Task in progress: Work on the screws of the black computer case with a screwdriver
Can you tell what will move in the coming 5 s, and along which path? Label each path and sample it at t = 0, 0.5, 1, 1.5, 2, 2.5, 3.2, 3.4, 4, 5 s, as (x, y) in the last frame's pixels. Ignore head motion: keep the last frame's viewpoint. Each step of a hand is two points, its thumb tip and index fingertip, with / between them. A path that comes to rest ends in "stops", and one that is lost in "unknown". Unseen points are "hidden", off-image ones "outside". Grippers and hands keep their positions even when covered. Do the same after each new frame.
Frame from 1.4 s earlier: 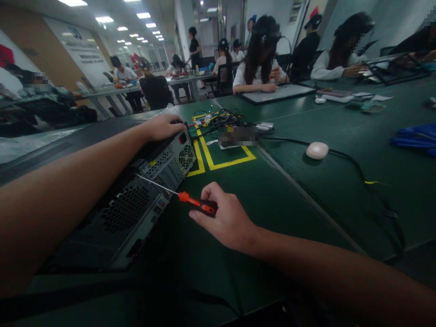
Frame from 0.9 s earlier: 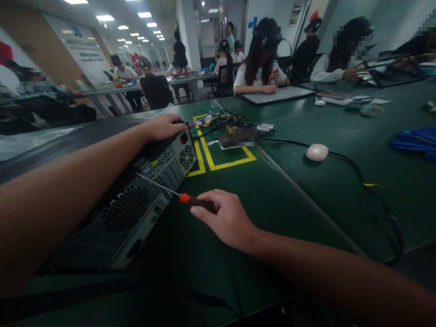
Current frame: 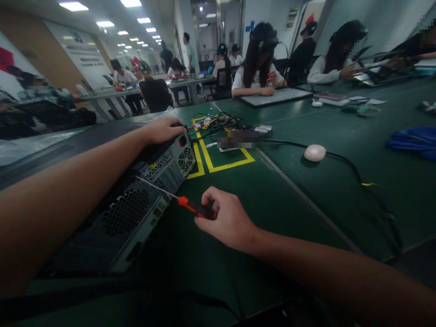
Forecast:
right hand: (199, 221)/(205, 211) (195, 218)/(199, 217) (198, 209)/(194, 206) (194, 219)/(195, 204) (194, 216)/(200, 207) (197, 201)/(196, 206) (195, 210)/(198, 203) (195, 209)/(197, 203) stops

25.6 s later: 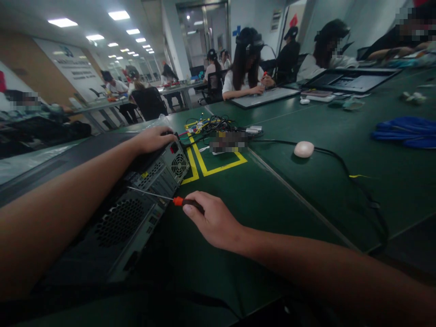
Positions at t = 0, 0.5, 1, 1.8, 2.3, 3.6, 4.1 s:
right hand: (184, 207)/(183, 209) (185, 205)/(187, 205) (187, 211)/(188, 205) (184, 210)/(186, 206) (184, 207)/(186, 216) (181, 215)/(183, 208) (185, 214)/(186, 208)

